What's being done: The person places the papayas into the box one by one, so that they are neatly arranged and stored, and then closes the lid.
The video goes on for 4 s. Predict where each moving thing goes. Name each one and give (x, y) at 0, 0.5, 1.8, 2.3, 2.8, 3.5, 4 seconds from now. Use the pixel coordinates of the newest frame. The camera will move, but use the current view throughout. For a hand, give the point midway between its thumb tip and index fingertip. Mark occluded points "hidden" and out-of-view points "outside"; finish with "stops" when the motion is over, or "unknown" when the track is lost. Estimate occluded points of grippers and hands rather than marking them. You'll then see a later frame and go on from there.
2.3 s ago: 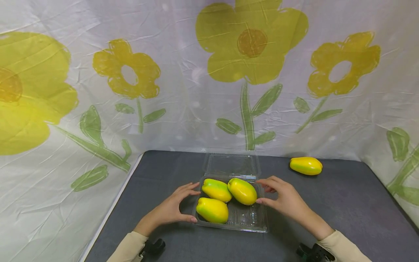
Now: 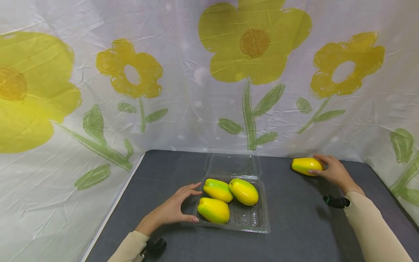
yellow-green papaya: (307, 166) (308, 166) (304, 167) (298, 170) (291, 173) (283, 179) (276, 181)
right hand: (305, 163) (306, 163) (304, 165) (299, 167) (291, 171) (283, 177) (276, 179)

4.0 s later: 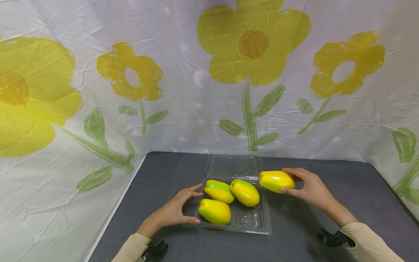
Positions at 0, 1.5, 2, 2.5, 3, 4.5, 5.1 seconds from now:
yellow-green papaya: (277, 182) (260, 189) (256, 193) (254, 199) (251, 205) (244, 212) (244, 212)
right hand: (277, 180) (259, 188) (255, 193) (253, 199) (250, 204) (244, 212) (244, 212)

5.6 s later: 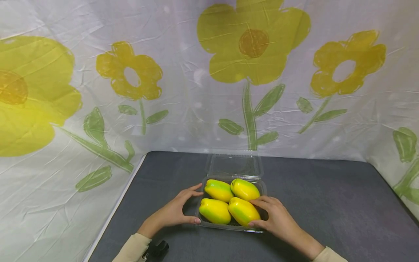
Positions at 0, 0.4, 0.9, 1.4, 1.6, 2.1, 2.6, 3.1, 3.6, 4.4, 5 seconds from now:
left hand: (199, 206) (199, 206) (197, 200) (197, 183) (199, 177) (202, 168) (203, 167) (203, 166) (202, 164) (198, 155) (196, 150)
right hand: (244, 212) (243, 212) (248, 202) (257, 181) (258, 175) (257, 168) (257, 166) (257, 165) (259, 163) (263, 156) (266, 153)

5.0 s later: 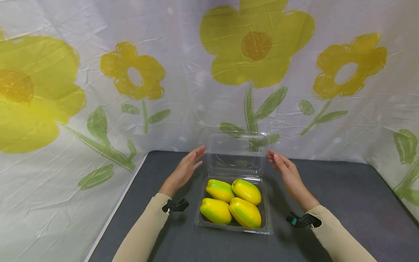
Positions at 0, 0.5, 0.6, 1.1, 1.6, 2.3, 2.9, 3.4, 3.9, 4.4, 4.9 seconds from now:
left hand: (197, 150) (194, 152) (193, 154) (190, 169) (189, 180) (192, 193) (192, 198) (194, 202) (195, 204) stops
right hand: (267, 153) (271, 155) (272, 157) (276, 170) (272, 183) (266, 195) (265, 200) (264, 203) (263, 206) (263, 208) (263, 211)

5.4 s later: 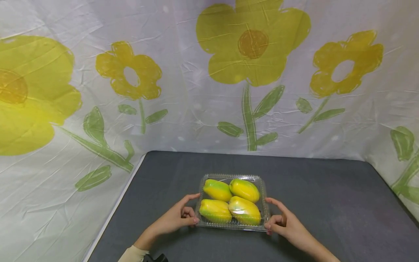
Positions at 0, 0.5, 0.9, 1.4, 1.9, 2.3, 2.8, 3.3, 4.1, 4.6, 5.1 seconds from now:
yellow-green papaya: (245, 211) (245, 211) (245, 211) (245, 211) (245, 211) (245, 211) (246, 210) (246, 208) (244, 200) (243, 187) (243, 181)
clear plastic box with hinged lid: (232, 202) (232, 202) (233, 202) (233, 202) (233, 202) (233, 202) (233, 201) (233, 199) (231, 191) (231, 180) (231, 174)
left hand: (197, 205) (197, 205) (197, 205) (197, 204) (197, 205) (197, 205) (200, 204) (200, 203) (200, 196) (202, 185) (204, 179)
right hand: (261, 210) (261, 210) (261, 211) (261, 212) (262, 211) (261, 211) (257, 213) (258, 209) (255, 201) (253, 189) (253, 182)

